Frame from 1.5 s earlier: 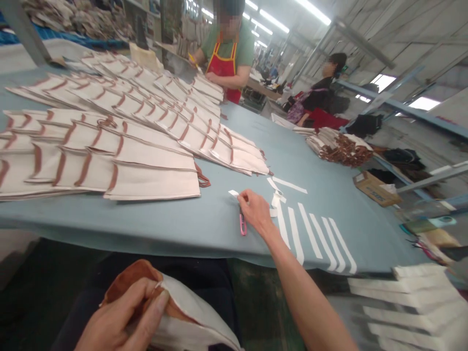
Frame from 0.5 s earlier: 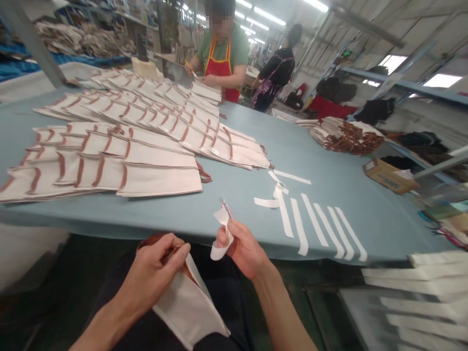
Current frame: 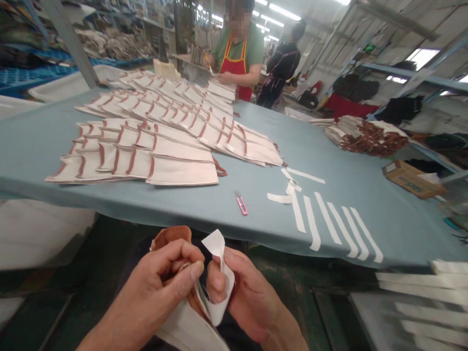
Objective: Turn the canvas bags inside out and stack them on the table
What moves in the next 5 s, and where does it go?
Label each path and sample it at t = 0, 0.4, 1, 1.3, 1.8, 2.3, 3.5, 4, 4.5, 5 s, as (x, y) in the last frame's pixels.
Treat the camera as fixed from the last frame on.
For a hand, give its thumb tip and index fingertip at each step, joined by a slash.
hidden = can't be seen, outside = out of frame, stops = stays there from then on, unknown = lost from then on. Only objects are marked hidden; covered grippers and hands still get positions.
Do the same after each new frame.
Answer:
cream canvas bag with brown lining: (186, 307) (172, 322) (171, 324) (170, 312) (161, 306) (161, 323) (166, 304) (167, 295) (168, 297) (163, 322)
white fabric strip: (223, 278) (202, 271) (195, 278) (199, 281) (195, 305) (197, 309) (196, 297) (192, 300) (187, 312) (183, 308)
left hand: (203, 262)/(198, 276) (197, 289)/(185, 295) (197, 284)/(186, 306) (185, 297)/(177, 298) (179, 289)/(162, 322) (179, 290)/(150, 339) (185, 299)/(183, 296) (183, 296)/(186, 304) (179, 294)/(186, 307) (172, 296)/(176, 306)
right hand: (221, 250)/(218, 286) (213, 273)/(213, 280) (189, 286)/(197, 289) (195, 268)/(196, 286) (188, 301)/(194, 317) (195, 299)/(196, 322) (194, 282)/(191, 305) (187, 286)/(197, 300) (178, 280)/(194, 299) (188, 281)/(192, 292)

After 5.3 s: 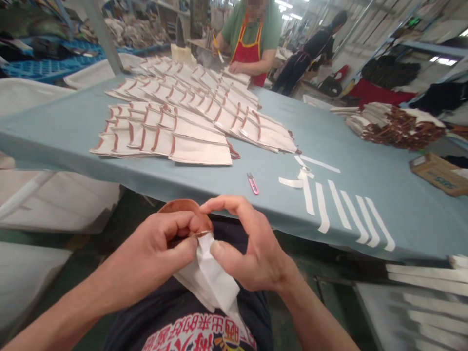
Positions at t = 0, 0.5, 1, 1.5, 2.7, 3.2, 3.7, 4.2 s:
cream canvas bag with brown lining: (199, 265) (203, 272) (201, 268) (207, 275) (196, 276) (215, 275) (225, 273) (226, 275)
white fabric strip: (216, 273) (201, 300) (202, 288) (201, 293) (213, 307) (214, 308) (219, 300) (211, 288)
left hand: (202, 242)/(201, 254) (187, 248)/(190, 267) (192, 238)/(198, 253) (190, 246)/(207, 255) (195, 258)/(192, 278) (211, 247)/(203, 274) (224, 239)/(207, 267) (226, 239)/(196, 256)
right hand: (217, 241)/(208, 214) (202, 255)/(212, 250) (197, 251)/(218, 251) (204, 236)/(215, 259) (214, 273)/(220, 281) (210, 260)/(220, 273) (226, 251)/(235, 273) (224, 248)/(220, 264)

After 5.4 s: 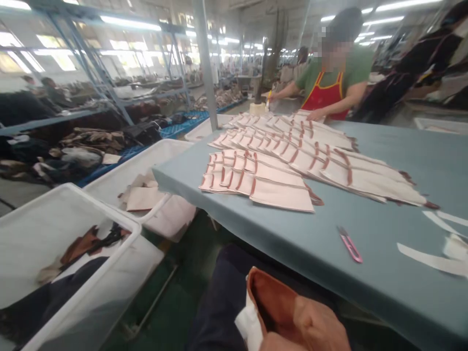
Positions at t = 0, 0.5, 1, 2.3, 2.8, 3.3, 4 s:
cream canvas bag with brown lining: hidden (182, 238) (143, 177) hidden hidden hidden hidden
cream canvas bag with brown lining: (282, 196) (282, 196) (282, 196) (370, 229) (353, 324) outside (320, 328)

